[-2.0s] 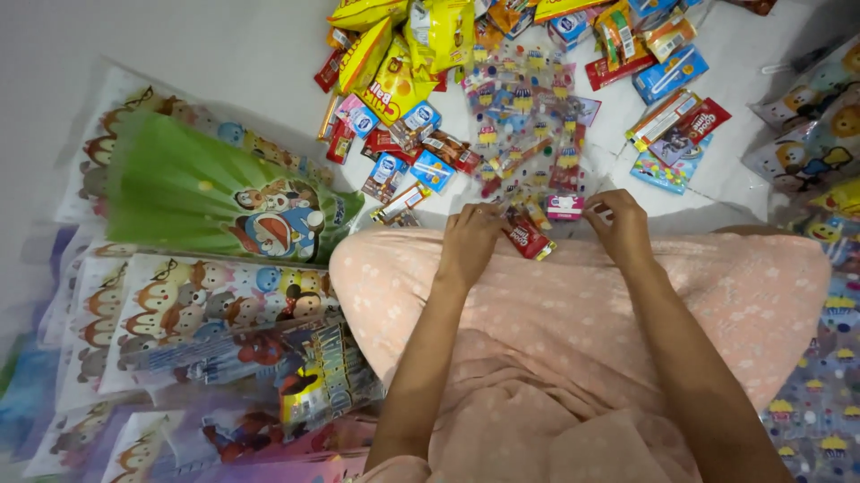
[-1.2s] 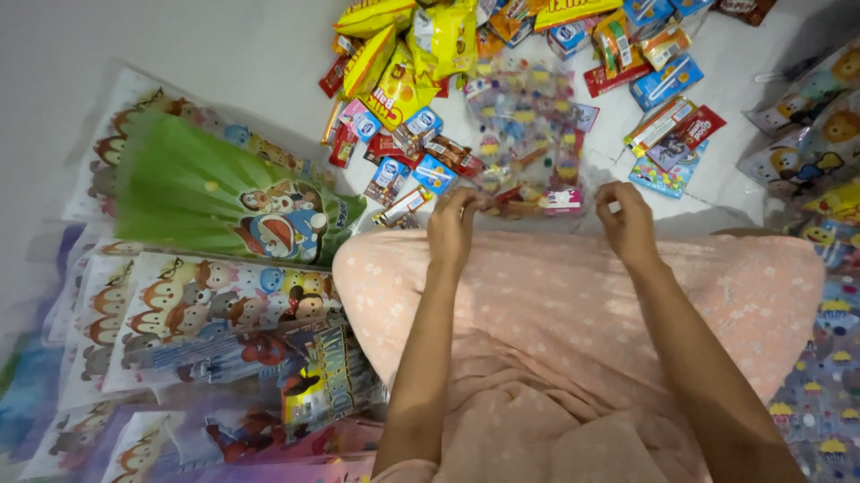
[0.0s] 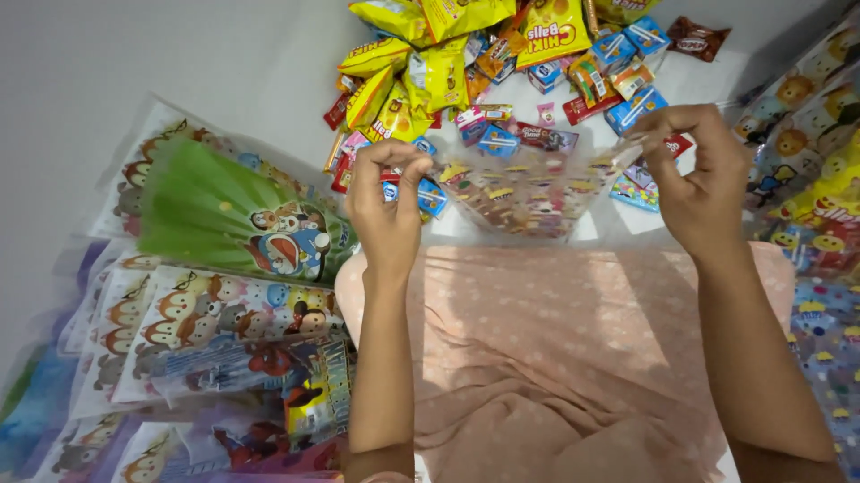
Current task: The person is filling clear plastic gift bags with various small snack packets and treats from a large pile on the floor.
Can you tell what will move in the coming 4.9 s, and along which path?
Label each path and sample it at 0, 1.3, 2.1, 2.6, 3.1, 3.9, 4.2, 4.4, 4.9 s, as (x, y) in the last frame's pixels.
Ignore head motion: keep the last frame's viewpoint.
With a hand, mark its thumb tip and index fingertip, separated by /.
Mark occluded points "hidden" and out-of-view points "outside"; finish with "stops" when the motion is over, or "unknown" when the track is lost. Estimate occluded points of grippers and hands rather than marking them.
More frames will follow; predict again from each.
clear cupcake-print gift bag with snacks: (524, 190) (515, 142) (498, 148) (549, 207) (540, 180) (526, 183) (530, 193) (529, 199) (557, 211)
left hand: (426, 158)/(408, 152) (509, 239)/(503, 218) (468, 201)/(484, 203) (494, 212)/(497, 215) (472, 207)/(478, 203) (496, 151)/(477, 117) (469, 162)/(457, 134) (469, 170)/(458, 136) (527, 208)/(533, 187)
right hand: (650, 144)/(657, 139) (556, 239)/(552, 210) (558, 234)/(558, 202) (566, 228)/(569, 211) (606, 185)/(612, 171) (624, 156)/(641, 145) (642, 170)/(638, 165) (636, 186)/(623, 168) (613, 185)/(625, 188)

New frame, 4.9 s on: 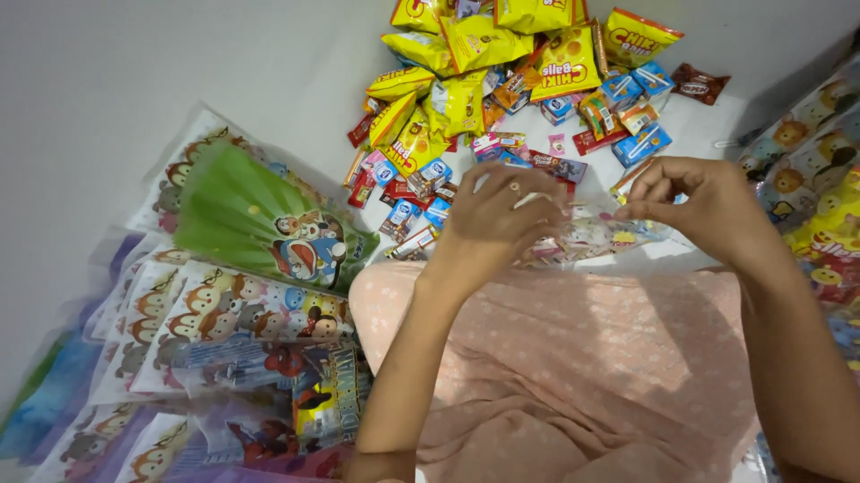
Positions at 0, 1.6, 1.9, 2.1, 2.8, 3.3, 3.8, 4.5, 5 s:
clear cupcake-print gift bag with snacks: (578, 231) (553, 230) (583, 262) (595, 274) (550, 232) (556, 217) (556, 214) (558, 210) (534, 194)
yellow Chiki Balls snack packet: (392, 121) (392, 121) (392, 108) (392, 115) (558, 93) (569, 165) (568, 192) (553, 219) (532, 211)
left hand: (551, 225)/(559, 205) (381, 142)/(361, 116) (391, 136)/(374, 105) (375, 129)/(370, 114) (438, 115)/(440, 60) (524, 159)/(555, 104) (542, 173)/(538, 172) (485, 200)/(489, 195) (481, 158)/(468, 137)
right hand: (630, 210)/(642, 213) (630, 238)/(618, 170) unknown

